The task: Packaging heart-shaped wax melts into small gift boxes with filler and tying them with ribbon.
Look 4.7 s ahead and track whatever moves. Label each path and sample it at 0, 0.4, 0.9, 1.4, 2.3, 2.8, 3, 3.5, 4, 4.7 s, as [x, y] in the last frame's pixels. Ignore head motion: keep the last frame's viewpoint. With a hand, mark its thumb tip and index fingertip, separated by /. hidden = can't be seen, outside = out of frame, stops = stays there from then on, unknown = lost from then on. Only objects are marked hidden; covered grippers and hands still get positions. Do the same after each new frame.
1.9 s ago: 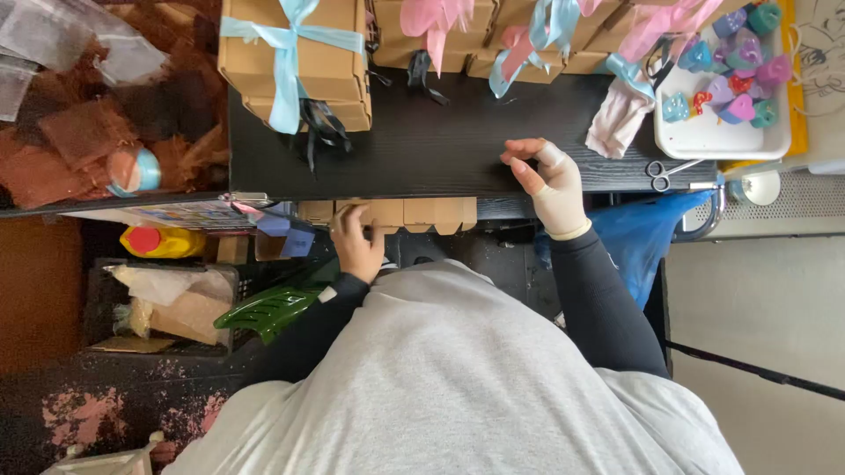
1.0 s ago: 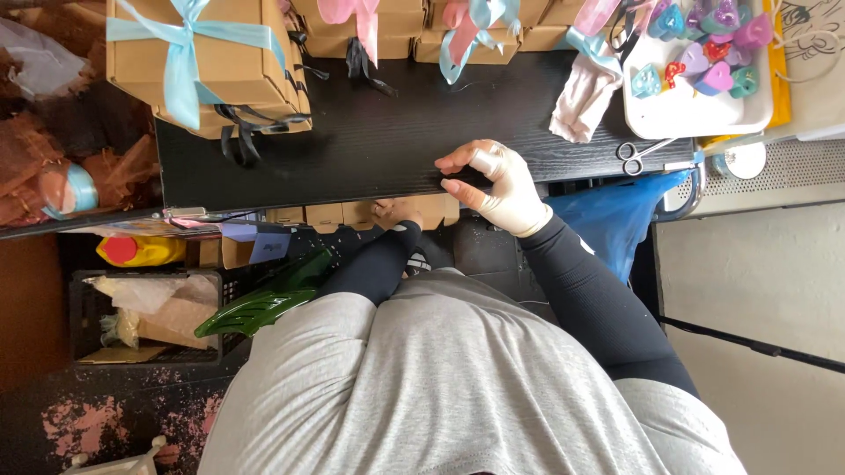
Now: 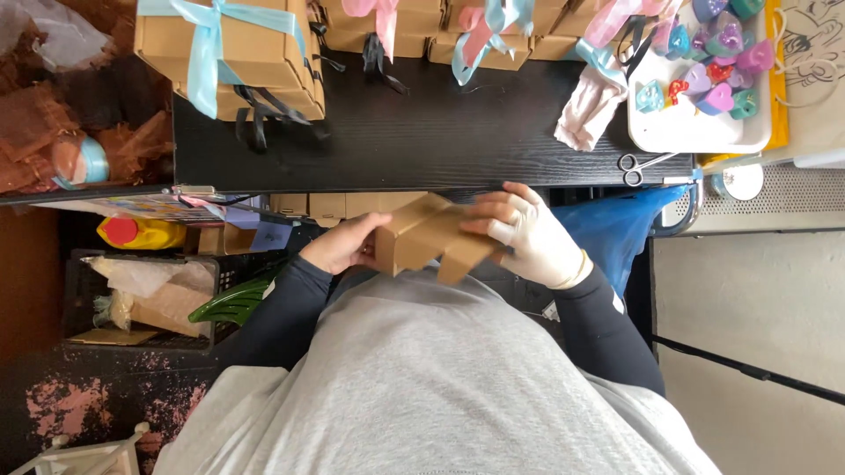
small cardboard box with hinged lid: [429, 237] [475, 240] [467, 175] [466, 105] [487, 109] stops
bunch of shredded paper filler: hidden hidden hidden hidden [501, 238] [501, 238] [504, 235] [507, 232] [513, 227] [558, 224]
blue plastic bag: [614, 231] [614, 231] [614, 231] [599, 229] [577, 226] [585, 226] [591, 226] [585, 222] [591, 216] [604, 208]
left hand: [386, 215]/[400, 226] [404, 295]/[383, 254] [426, 228]/[435, 157] [436, 176]/[421, 96] [493, 259]/[494, 236] [495, 253]/[491, 239] [492, 250]/[490, 240] [493, 232]/[496, 211] [497, 249]/[503, 203] [496, 236]/[493, 231]
right hand: [488, 254]/[464, 225] [549, 201]/[547, 187] [535, 184]/[600, 124] [591, 235]/[640, 235] [516, 215]/[504, 213] [494, 253]/[508, 227] [482, 250]/[491, 226] [516, 240]/[513, 223] [521, 223]/[524, 214] [568, 211]/[571, 203]

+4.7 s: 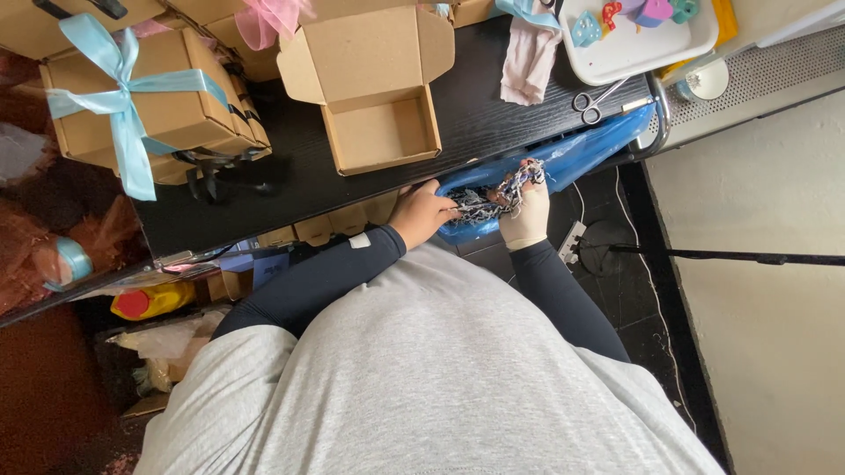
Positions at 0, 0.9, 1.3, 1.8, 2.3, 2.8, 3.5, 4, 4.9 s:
bunch of shredded paper filler: [512, 189] [522, 181] [479, 199] [506, 188] [531, 186] [500, 201] [391, 205] [387, 202] [412, 172]
blue plastic bag: [554, 161] [564, 156] [550, 166] [557, 159] [555, 152] [562, 153] [537, 162] stops
left hand: [459, 215]/[456, 211] [472, 227]/[464, 177] [457, 214]/[457, 208] [459, 215]/[456, 216] [452, 213]/[454, 219] [464, 224]/[476, 200] [373, 159]/[393, 153] [382, 170]/[408, 163] [407, 148]/[432, 127]
right hand: [524, 172]/[524, 164] [552, 162]/[525, 161] [464, 205]/[480, 190] [514, 191]/[507, 175] [535, 165]/[529, 167] [569, 177]/[520, 182] [399, 220]/[387, 178] [393, 177]/[375, 143] [425, 140]/[428, 77]

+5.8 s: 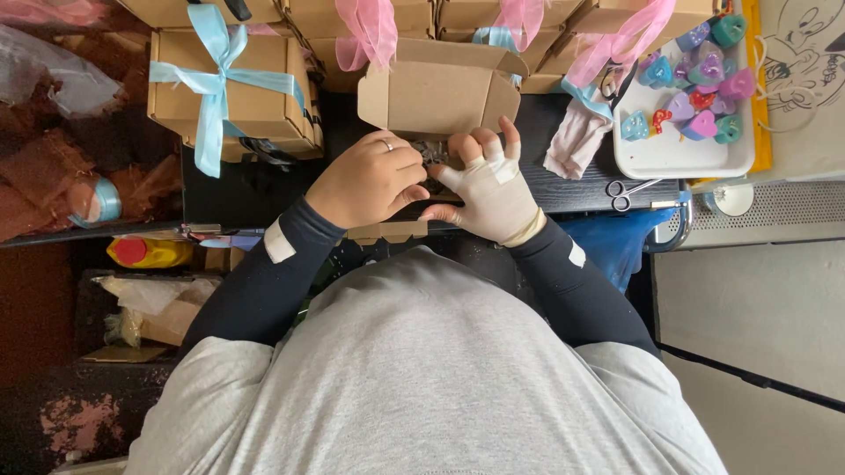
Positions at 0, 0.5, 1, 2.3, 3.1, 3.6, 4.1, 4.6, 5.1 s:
pale pink cloth: [577, 140] [577, 140] [577, 140] [577, 140] [577, 140] [577, 140] [577, 140] [558, 130] [618, 185]
left hand: [426, 192]/[413, 179] [423, 199]/[404, 182] [431, 195]/[404, 175] [427, 208]/[397, 192] [406, 199]/[391, 185] [423, 210]/[398, 192] [420, 203]/[399, 186] [429, 208]/[416, 191] [425, 205]/[417, 173]
right hand: [421, 219]/[438, 172] [440, 215]/[448, 166] [442, 214]/[460, 168] [433, 224]/[452, 176] [507, 169]/[522, 173] [434, 239]/[449, 175] [520, 160]/[532, 165] [549, 165]/[546, 137] [641, 132]/[648, 112]

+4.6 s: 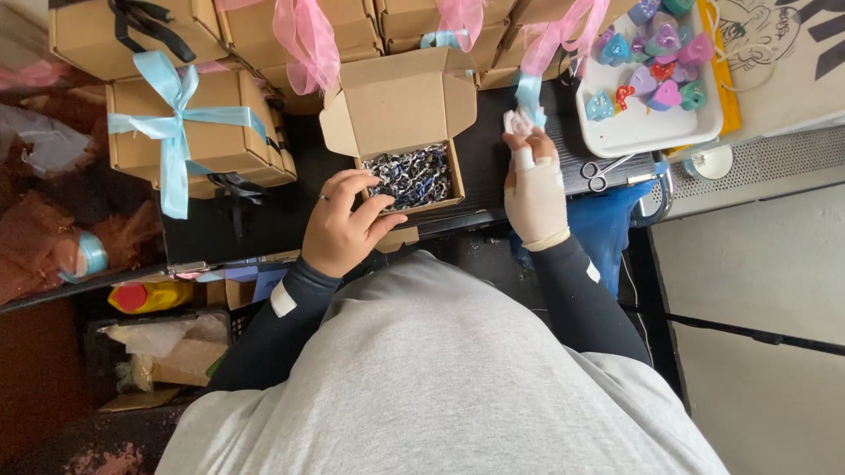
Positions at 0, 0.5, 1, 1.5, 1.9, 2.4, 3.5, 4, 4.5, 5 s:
pale pink cloth: [518, 125] [588, 172] [605, 162] [496, 278] [479, 240] [423, 222] [415, 265] [445, 288] [513, 241] [573, 200]
blue glitter heart wax melt: [598, 106] [598, 106] [602, 100] [459, 258] [448, 240] [433, 236] [443, 254] [423, 244] [340, 212] [338, 199]
left hand: [402, 220]/[386, 205] [397, 218]/[383, 188] [388, 215]/[374, 190] [437, 254]/[467, 224] [430, 242]/[462, 218] [438, 260]/[423, 213] [458, 278]/[459, 234] [435, 267]/[430, 220] [355, 222]/[331, 195] [351, 212]/[327, 179]
right hand: [516, 161]/[508, 134] [600, 116]/[604, 96] [593, 117]/[617, 83] [476, 266]/[457, 237] [474, 253]/[477, 189] [445, 246]/[436, 221] [455, 268]/[420, 230] [445, 253]/[416, 227] [660, 103]/[692, 79] [644, 104]/[677, 87]

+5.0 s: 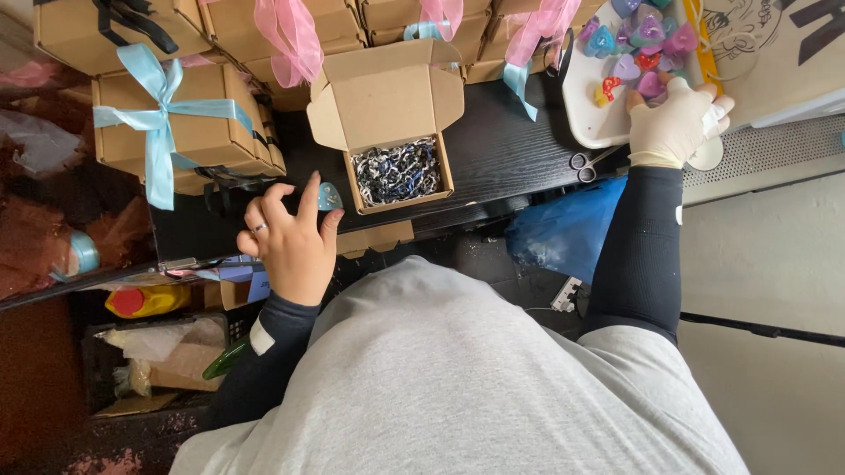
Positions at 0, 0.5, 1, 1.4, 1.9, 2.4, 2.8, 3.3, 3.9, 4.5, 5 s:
pale pink cloth: [551, 191] [606, 154] [471, 228] [437, 221] [445, 216] [422, 242] [420, 267] [455, 274] [446, 274] [576, 92] [566, 100]
pink and purple heart wax melt: [651, 86] [586, 129] [441, 228] [433, 245] [419, 229] [391, 206] [431, 239] [434, 242] [413, 242] [312, 228] [304, 212]
left hand: [341, 211]/[316, 178] [378, 227]/[373, 203] [442, 245]/[444, 196] [430, 255]/[421, 177] [430, 246]/[425, 197] [400, 227]/[388, 189] [437, 254]/[432, 220] [431, 273]/[445, 224] [416, 269]/[415, 224] [329, 239]/[301, 212] [315, 220]/[285, 200]
right hand: [630, 97]/[663, 80] [562, 161]/[596, 123] [446, 259]/[448, 206] [453, 233]/[432, 207] [435, 234]/[439, 208] [435, 250]/[427, 232] [464, 237]/[411, 200] [457, 241]/[414, 238] [438, 239]/[424, 265] [582, 104]/[583, 85] [537, 127]/[548, 109]

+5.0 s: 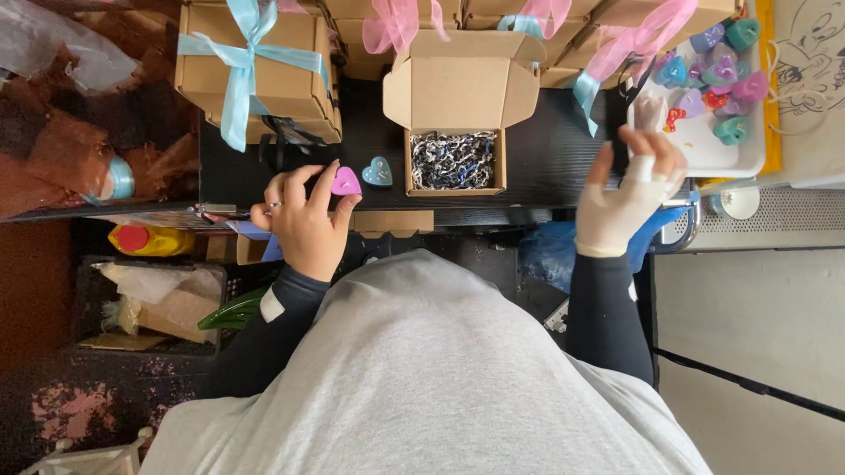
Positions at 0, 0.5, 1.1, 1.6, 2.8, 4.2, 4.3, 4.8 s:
white organza pouch: hidden [17, 50] [17, 50] [2, 34] [21, 175] [205, 213] [235, 217] hidden
black organza pouch: hidden [120, 121] hidden hidden [102, 119] [325, 258] [336, 263] [370, 313]
left hand: [363, 192]/[336, 166] [285, 200]/[266, 190] [95, 100]/[88, 76] [65, 60]/[52, 66] [124, 150]/[112, 131] [328, 251]/[321, 244] [343, 256]/[334, 249] [376, 285]/[378, 278]
right hand: [606, 149]/[624, 133] [490, 176]/[499, 165] [490, 158]/[493, 156] [487, 158]/[489, 159] [483, 152]/[484, 153] [361, 270]/[375, 223] [368, 276]/[385, 241] [402, 307]/[411, 285]

